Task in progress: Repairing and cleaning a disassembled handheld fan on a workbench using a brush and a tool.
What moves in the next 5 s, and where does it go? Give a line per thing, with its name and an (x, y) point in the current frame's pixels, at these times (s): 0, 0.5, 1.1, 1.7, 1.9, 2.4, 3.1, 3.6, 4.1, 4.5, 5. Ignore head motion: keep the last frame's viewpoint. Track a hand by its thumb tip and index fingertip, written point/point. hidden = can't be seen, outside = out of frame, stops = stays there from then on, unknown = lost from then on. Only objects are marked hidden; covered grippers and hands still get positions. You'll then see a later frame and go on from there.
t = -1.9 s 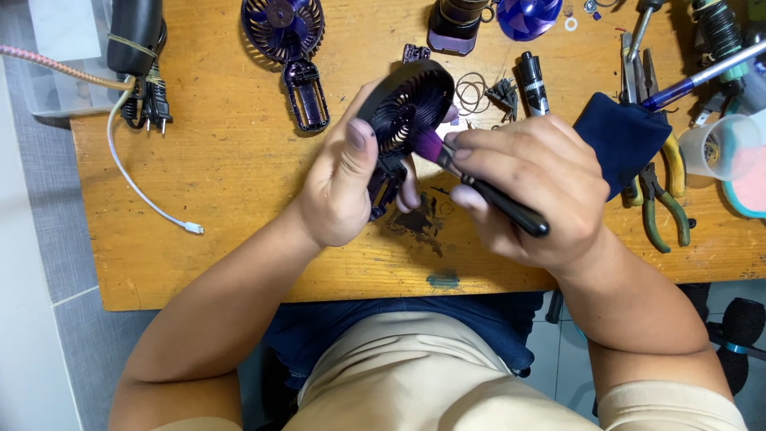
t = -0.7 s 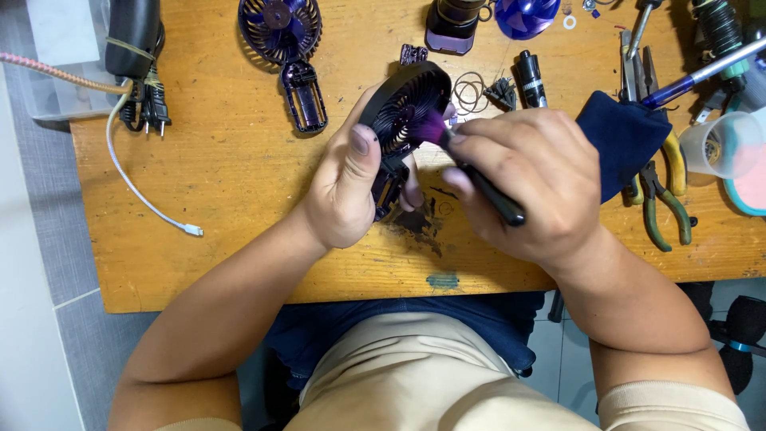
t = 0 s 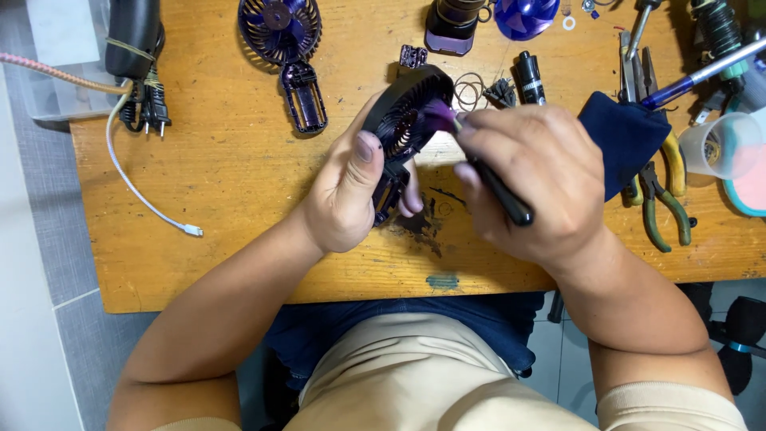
dark purple fan grille shell with hollow handle: (399, 140) (402, 143) (407, 149) (407, 149) (402, 148) stops
black-handled brush with purple bristles: (481, 165) (487, 158) (479, 184) (500, 157) (479, 162) (505, 170) (497, 178) (483, 167) (490, 183) (475, 176) (499, 169)
left hand: (373, 142)/(430, 102) (376, 146)/(427, 98) (378, 141)/(434, 107) (373, 120)/(428, 192) (365, 110)/(418, 192) (371, 129)/(426, 77) (366, 129)/(427, 85) (369, 123)/(423, 85) (371, 132)/(425, 96) (363, 127)/(421, 109) (369, 117)/(437, 118)
right hand: (461, 163)/(463, 137) (467, 152)/(470, 124) (460, 179)/(464, 150) (477, 158)/(477, 124) (462, 161)/(460, 133) (485, 172)/(484, 147) (470, 180)/(468, 151) (460, 160)/(459, 142) (466, 181)/(462, 160) (455, 174)/(451, 156) (477, 168)/(472, 143)

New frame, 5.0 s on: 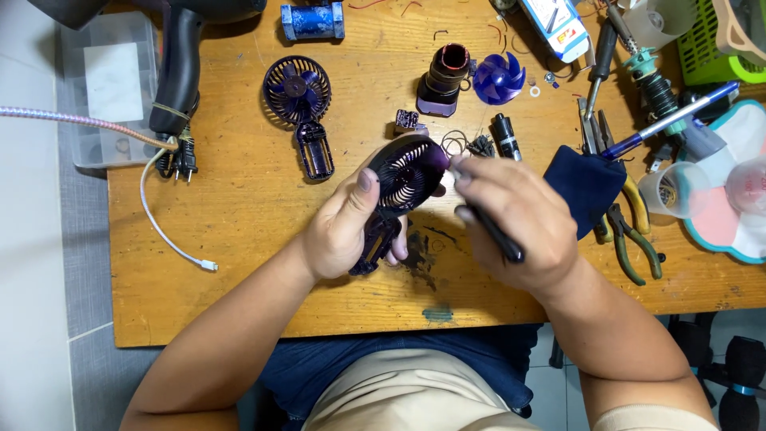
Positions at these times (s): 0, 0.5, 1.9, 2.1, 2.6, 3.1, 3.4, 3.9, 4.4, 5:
dark purple fan grille shell with hollow handle: (396, 196) (398, 197) (399, 202) (401, 202) (398, 201) (400, 207) (396, 210) (377, 202) (379, 211) (386, 200)
black-handled brush with purple bristles: (475, 208) (446, 221) (458, 209) (456, 225) (452, 214) (449, 230) (460, 211) (461, 229) (473, 223) (488, 210)
left hand: (369, 167)/(426, 168) (374, 180)/(418, 152) (378, 168)/(425, 133) (377, 164)/(415, 124) (389, 167)/(422, 131) (390, 167)/(427, 136) (379, 182)/(412, 228) (351, 151)/(434, 144) (361, 183)/(438, 175) (383, 221)/(410, 128)
right hand: (457, 207)/(453, 188) (431, 211)/(424, 201) (439, 203)/(438, 188) (450, 236)/(439, 210) (457, 217)/(437, 190) (446, 239)/(429, 212) (446, 208)/(444, 195) (442, 229)/(441, 209) (459, 224)/(455, 205) (473, 211)/(470, 191)

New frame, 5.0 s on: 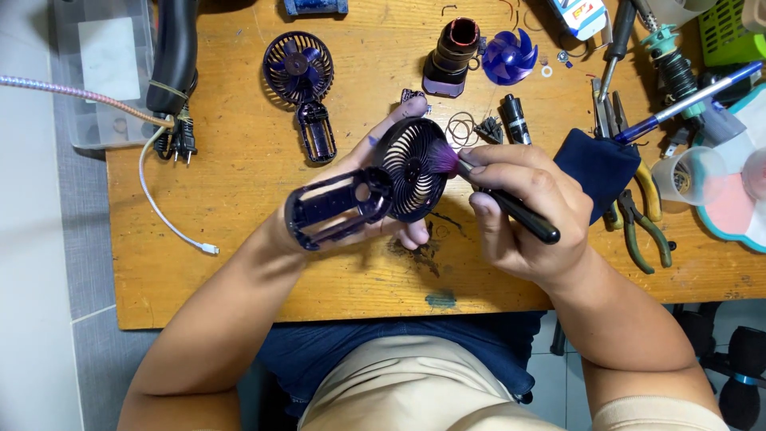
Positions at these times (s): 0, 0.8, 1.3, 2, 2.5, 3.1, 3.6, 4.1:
dark purple fan grille shell with hollow handle: (390, 183) (390, 190) (398, 189) (403, 178) (399, 163) (404, 165) (407, 166) (414, 176)
black-handled brush with purple bristles: (496, 194) (472, 208) (491, 206) (481, 224) (484, 194) (472, 212) (477, 231) (466, 225)
left hand: (387, 205)/(416, 109) (408, 239)/(420, 115) (412, 238)/(426, 118) (402, 231)/(436, 132) (389, 211)/(439, 170) (386, 211)/(443, 176) (384, 206)/(438, 172) (388, 195)/(438, 181)
right hand: (480, 195)/(477, 174) (455, 204)/(451, 188) (474, 207)/(467, 187) (461, 225)/(453, 203) (468, 193)/(466, 176) (455, 208)/(455, 188) (458, 230)/(455, 208) (450, 224)/(447, 205)

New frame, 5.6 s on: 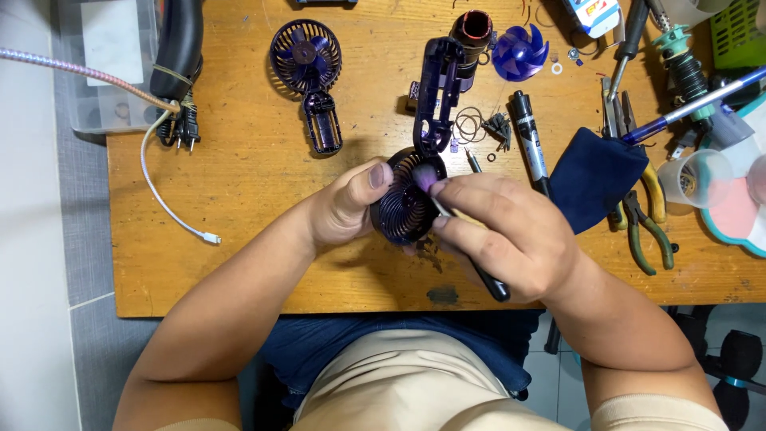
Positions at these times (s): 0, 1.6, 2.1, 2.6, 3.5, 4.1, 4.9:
dark purple fan grille shell with hollow handle: (419, 164) (418, 169) (410, 167) (394, 117) (430, 141) (437, 180) (445, 201)
black-handled brush with purple bristles: (460, 233) hidden hidden outside (497, 167) (500, 183) (510, 165)
left hand: (388, 170)/(438, 186) (376, 153)/(432, 212) (372, 148)/(422, 208) (364, 129)/(433, 138) (443, 207)/(446, 126) (451, 210)/(441, 119) (449, 200)/(444, 158)

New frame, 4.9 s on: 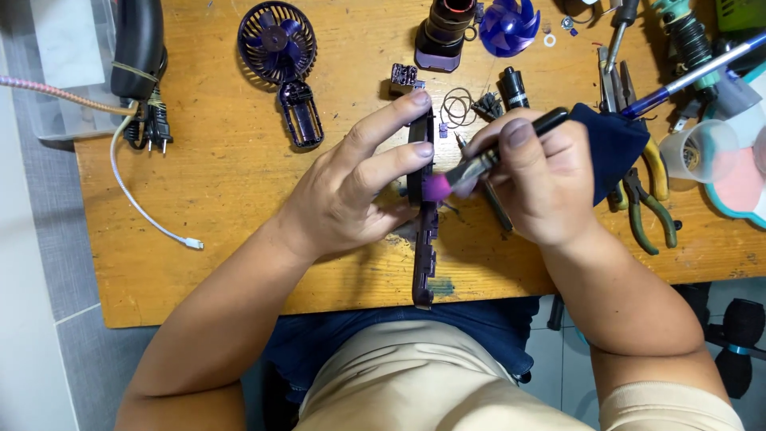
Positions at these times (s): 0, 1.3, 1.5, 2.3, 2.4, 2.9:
dark purple fan grille shell with hollow handle: (425, 198) (411, 194) (414, 193) (405, 174) (407, 175) (400, 126)
black-handled brush with purple bristles: (493, 154) (490, 160) (490, 159) (484, 186) (473, 193) (502, 190)
left hand: (431, 194)/(419, 153) (432, 223)/(404, 129) (435, 223)/(411, 127) (424, 229)/(402, 111) (422, 227)/(396, 108) (421, 172)/(371, 104)
right hand: (513, 126)/(469, 153) (487, 149)/(461, 164) (483, 145)/(468, 155) (466, 200)/(453, 174) (458, 197)/(452, 185) (503, 218)/(500, 171)

